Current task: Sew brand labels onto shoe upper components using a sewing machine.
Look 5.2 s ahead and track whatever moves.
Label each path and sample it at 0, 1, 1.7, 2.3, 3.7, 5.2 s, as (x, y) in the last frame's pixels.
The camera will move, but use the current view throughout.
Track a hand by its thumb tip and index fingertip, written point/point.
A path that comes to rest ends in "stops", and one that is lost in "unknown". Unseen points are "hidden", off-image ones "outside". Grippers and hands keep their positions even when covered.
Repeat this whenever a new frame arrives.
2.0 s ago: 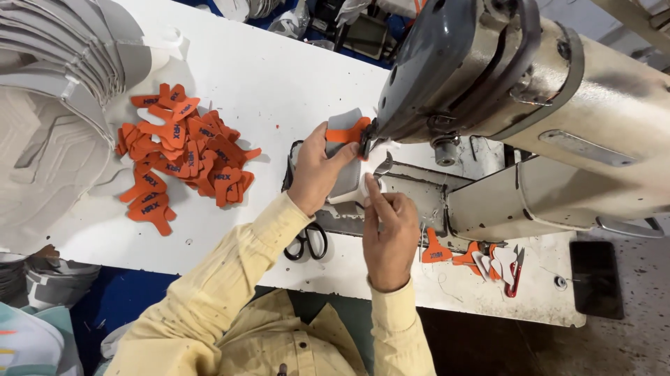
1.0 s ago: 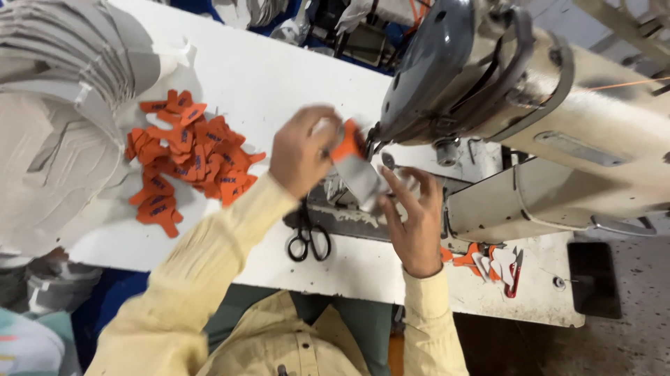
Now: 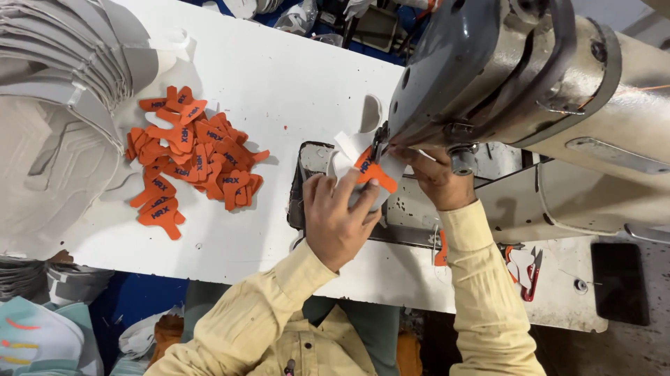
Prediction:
grey and white shoe upper with orange label: (368, 165) (374, 148) (371, 137) stops
grey and white shoe upper: hidden hidden hidden (321, 214) (336, 196) (331, 203)
left hand: (374, 209)/(374, 185) (351, 154)/(356, 148) (34, 244)/outside (221, 179)/(216, 169) (346, 234)/(334, 237) (178, 218)/(144, 211)
right hand: (416, 157)/(395, 148) (584, 226)/(611, 210) (406, 258)/(403, 244) (385, 269)/(386, 228) (381, 237)/(377, 222) (369, 232)/(374, 227)

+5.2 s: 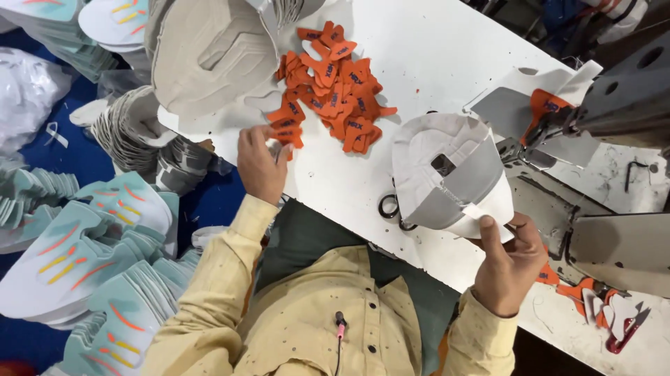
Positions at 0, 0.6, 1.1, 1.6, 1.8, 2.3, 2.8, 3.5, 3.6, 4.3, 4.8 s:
grey and white shoe upper: (452, 175) (451, 173) (463, 175) (471, 163) (470, 161) (468, 160) (438, 168) (492, 262) (501, 237) (514, 177) (524, 169)
orange HRX label: (286, 134) (291, 133) (372, 188) (464, 200) (465, 199) (469, 199) (442, 206) (464, 265) (477, 235) (497, 175) (502, 168)
left hand: (292, 147)/(271, 131) (290, 146)/(286, 121) (380, 190)/(383, 181) (473, 202)/(471, 192) (472, 202)/(471, 191) (472, 202)/(472, 189) (442, 209)/(438, 194) (478, 269)/(487, 222) (489, 245)/(492, 198) (509, 172)/(511, 133) (501, 162)/(514, 123)
right hand: (486, 215)/(490, 212) (488, 210)/(491, 207) (495, 216)/(496, 208) (493, 213)/(494, 207) (490, 213)/(494, 206) (489, 211)/(493, 206) (457, 221)/(470, 212) (512, 305)/(493, 256) (523, 283)/(510, 233) (547, 214)/(535, 160) (553, 215)/(550, 174)

